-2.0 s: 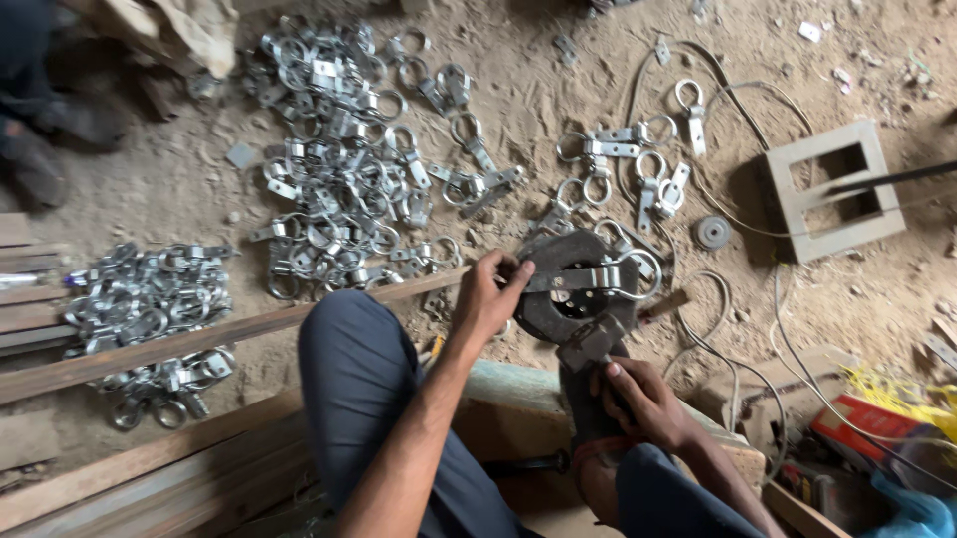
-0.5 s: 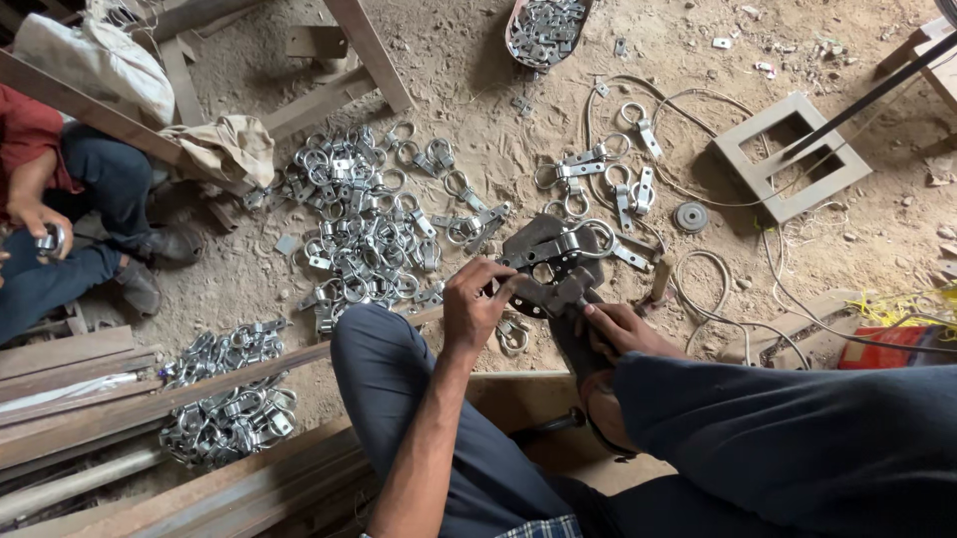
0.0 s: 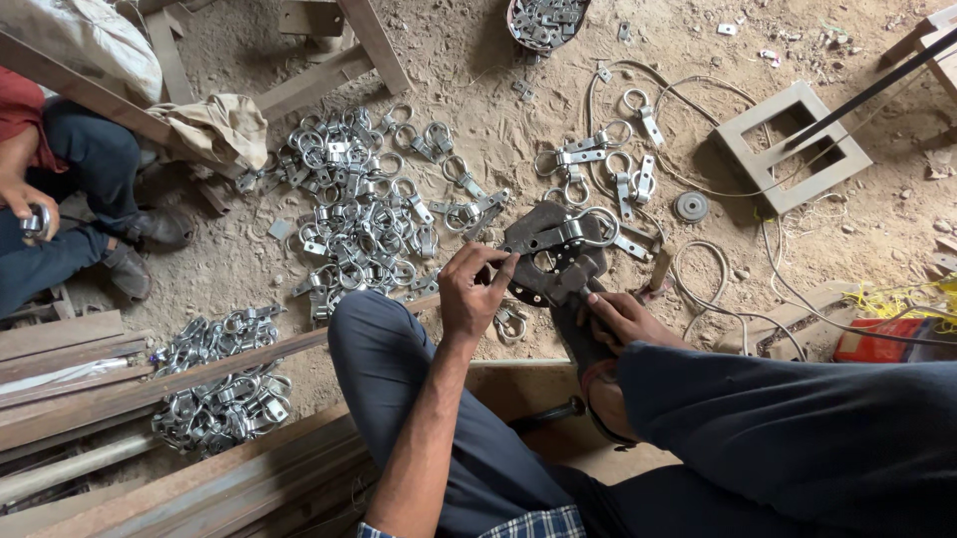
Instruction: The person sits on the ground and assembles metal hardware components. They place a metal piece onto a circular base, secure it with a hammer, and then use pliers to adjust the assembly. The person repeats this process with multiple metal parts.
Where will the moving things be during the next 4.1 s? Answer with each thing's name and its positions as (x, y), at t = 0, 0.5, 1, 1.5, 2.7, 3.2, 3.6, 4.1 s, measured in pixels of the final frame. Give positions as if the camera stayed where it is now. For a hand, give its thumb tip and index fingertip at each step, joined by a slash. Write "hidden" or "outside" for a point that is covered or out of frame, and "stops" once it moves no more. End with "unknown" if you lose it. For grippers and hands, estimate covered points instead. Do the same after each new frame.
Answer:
hammer with dark handle: (592, 303) (593, 301) (591, 300) (591, 299) (594, 302) (593, 302) (589, 297) (609, 214)
blue steel chisel: hidden hidden hidden hidden hidden (541, 393) (453, 255) (475, 266)
left hand: (514, 259)/(506, 263) (499, 261)/(503, 261) (494, 263)/(496, 269) (427, 241)/(429, 207) (554, 405)/(551, 396) (548, 388)/(542, 375) (487, 253)/(469, 270) (505, 265)/(492, 279)
right hand: (590, 297)/(584, 322) (590, 298)/(584, 326) (590, 298)/(585, 324) (595, 326)/(589, 303) (592, 300)/(588, 325) (592, 301)/(587, 326) (586, 301)/(584, 311) (603, 230)/(606, 236)

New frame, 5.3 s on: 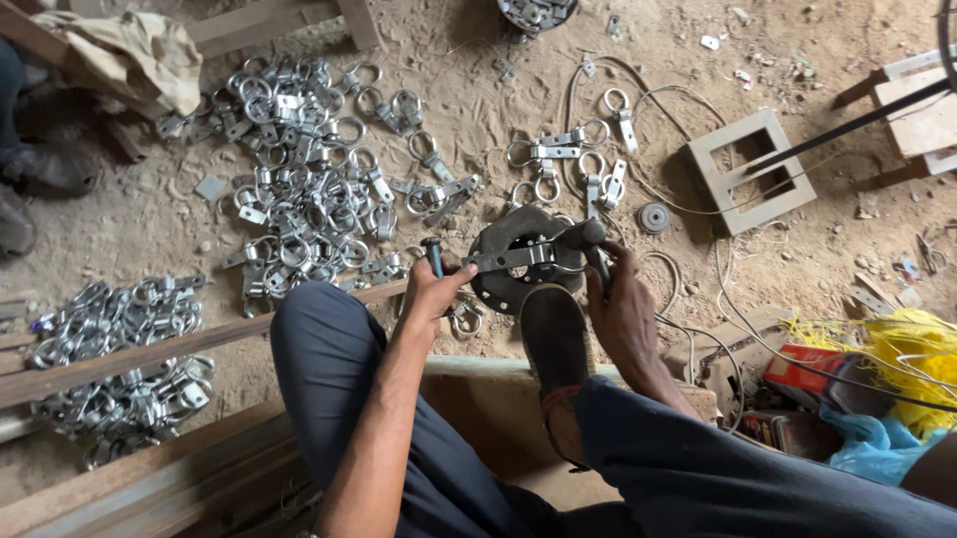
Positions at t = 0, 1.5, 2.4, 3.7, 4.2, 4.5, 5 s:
hammer with dark handle: (595, 257) (593, 279) stops
right hand: (593, 273)/(605, 250) (591, 299)/(605, 264) (592, 300)/(609, 268) (589, 299)/(607, 270) (589, 298)/(604, 273) (588, 297)/(604, 272) (585, 298)/(606, 261)

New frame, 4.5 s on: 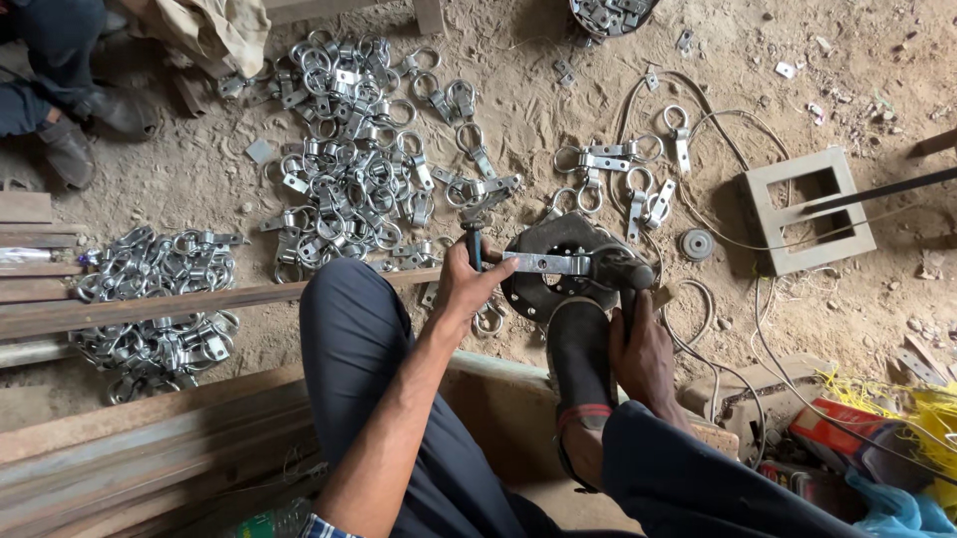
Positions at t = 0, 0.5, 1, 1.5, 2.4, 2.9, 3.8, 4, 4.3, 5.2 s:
hammer with dark handle: (627, 296) (626, 303) (625, 305) (626, 309) (622, 303) (621, 304) (623, 294) (622, 296) (630, 304) (596, 370)
blue steel chisel: (474, 250) (481, 261) (499, 291) (560, 351) (454, 263) (465, 261) (457, 239) (457, 245) (481, 250) (469, 251)
metal strap with ring: (570, 265) (575, 254) (577, 246) (586, 263) (557, 251) (563, 256) stops
left hand: (516, 265)/(493, 258) (522, 271)/(497, 271) (531, 283)/(522, 281) (563, 335)/(559, 332) (497, 262)/(471, 269) (500, 255)/(480, 271) (469, 236)/(473, 236) (493, 246)/(472, 244) (515, 257)/(489, 252) (505, 261)/(481, 258)
right hand: (618, 313)/(637, 290) (615, 314)/(643, 279) (616, 308)/(653, 263) (615, 308)/(652, 260) (612, 308)/(637, 275) (612, 307)/(631, 281) (615, 310)/(637, 281) (616, 312)/(637, 287) (621, 326)/(641, 299) (601, 387)/(604, 363)

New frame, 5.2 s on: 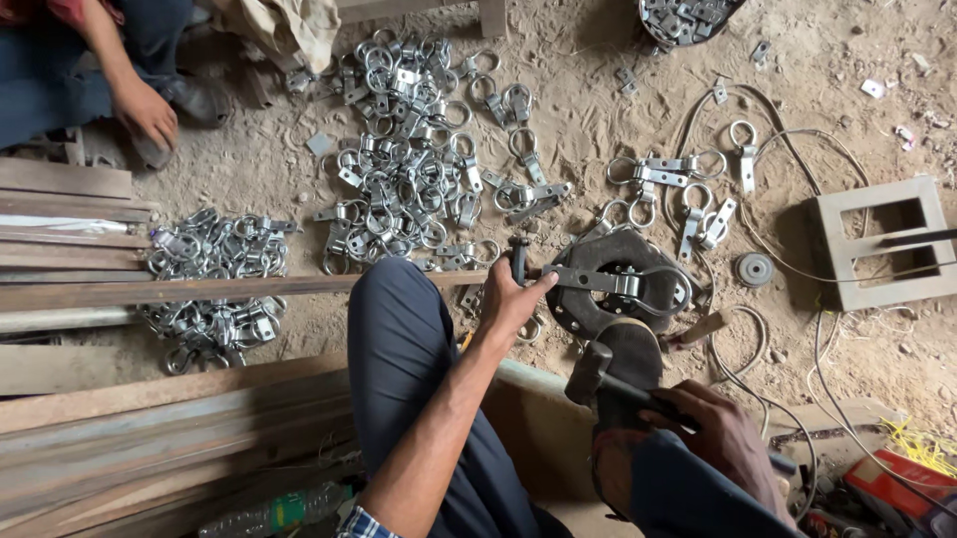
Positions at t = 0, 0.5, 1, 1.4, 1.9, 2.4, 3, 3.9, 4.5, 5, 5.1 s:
hammer with dark handle: (640, 398) (640, 387) (646, 384) (646, 384) (646, 384) (646, 384) (645, 384) (643, 374) (737, 313) (651, 291) (665, 299)
blue steel chisel: (519, 263) (520, 266) (522, 265) (538, 283) (535, 271) (535, 250) (553, 255) (570, 269) (576, 275) (560, 277) (553, 266)
metal strap with ring: (619, 284) (619, 283) (635, 267) (632, 288) (627, 276) (632, 265) (630, 266) (637, 268) (621, 279) (616, 285) (608, 281)
left hand: (555, 277)/(530, 271) (553, 281)/(529, 277) (557, 275)/(544, 270) (554, 284)/(551, 271) (552, 280)/(542, 276) (549, 251)/(550, 251) (570, 259)/(565, 257) (591, 276)/(584, 260) (593, 287)/(584, 265) (584, 282)/(578, 266) (577, 276)/(569, 264)
right hand: (645, 419)/(651, 393) (672, 360)/(673, 339) (691, 290)/(694, 281) (687, 298)/(688, 293) (696, 299)/(673, 278) (690, 339)/(687, 309) (660, 381)/(665, 373) (649, 376)/(652, 374) (714, 318)/(725, 323) (664, 311)/(656, 332) (679, 321)/(661, 341)

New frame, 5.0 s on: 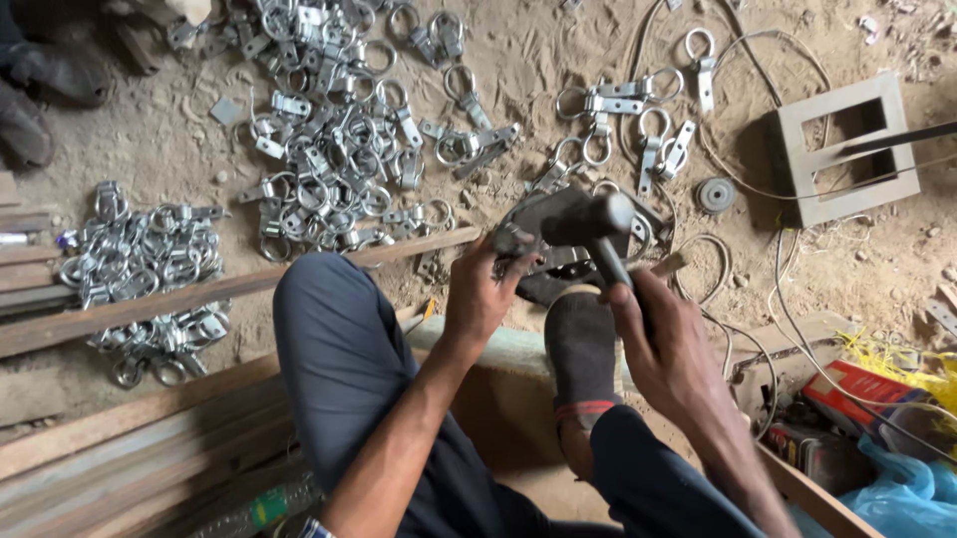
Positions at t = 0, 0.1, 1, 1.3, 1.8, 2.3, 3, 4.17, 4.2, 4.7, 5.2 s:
hammer with dark handle: (607, 262) (623, 268) (602, 303) (601, 303) (599, 300) (600, 304) (797, 336) (576, 261) (575, 261) (570, 247) (570, 247)
blue steel chisel: (507, 250) (497, 239) (481, 231) (496, 242) (501, 255) (524, 258) (540, 255) (536, 253) (537, 255) (565, 287) (567, 294)
metal strap with ring: (568, 257) (558, 254) (582, 234) (582, 234) (577, 233) (569, 237) (571, 245) (541, 238) stops
left hand: (535, 252)/(526, 235) (525, 248)/(516, 234) (512, 239)/(500, 230) (521, 246)/(511, 230) (526, 254)/(513, 234) (529, 260)/(524, 228) (533, 266)/(528, 231) (550, 263)/(541, 266) (551, 266)/(543, 267) (569, 309)/(570, 306) (560, 296)/(581, 307)
right hand: (620, 290)/(615, 307) (638, 299)/(622, 316) (609, 317)/(610, 326) (609, 316)/(608, 325) (607, 317)/(608, 318) (618, 321)/(612, 338) (638, 328)/(650, 325) (591, 304)/(592, 249) (590, 304)/(592, 250) (595, 274)/(604, 243) (616, 268)/(616, 255)

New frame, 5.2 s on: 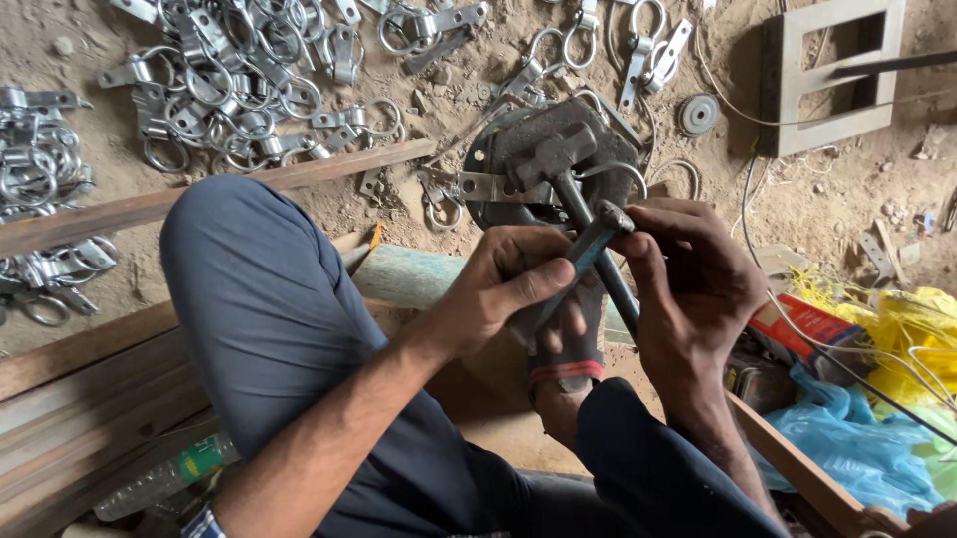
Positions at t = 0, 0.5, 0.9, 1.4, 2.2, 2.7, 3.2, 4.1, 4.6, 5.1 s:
hammer with dark handle: (574, 203) (574, 203) (574, 203) (574, 203) (574, 203) (574, 203) (574, 203) (595, 215) (610, 208) (618, 187)
blue steel chisel: (573, 266) (583, 261) (576, 271) (568, 278) (584, 287) (634, 293) (627, 298) (505, 171) (503, 151) (539, 153)
left hand: (569, 272)/(586, 281) (585, 298)/(576, 274) (577, 278)/(577, 276) (582, 282)/(559, 279) (582, 238)/(589, 217) (584, 244)/(586, 235) (592, 247)/(590, 235) (506, 184)/(482, 152) (524, 167)/(511, 130) (542, 171)/(541, 127)
right hand: (638, 236)/(639, 219) (620, 248)/(639, 214) (624, 248)/(639, 218) (617, 250)/(618, 214) (623, 243)/(596, 240) (639, 241)/(606, 248) (637, 243)/(606, 246) (587, 260)/(613, 226) (620, 266)/(630, 215) (609, 252)/(624, 188)

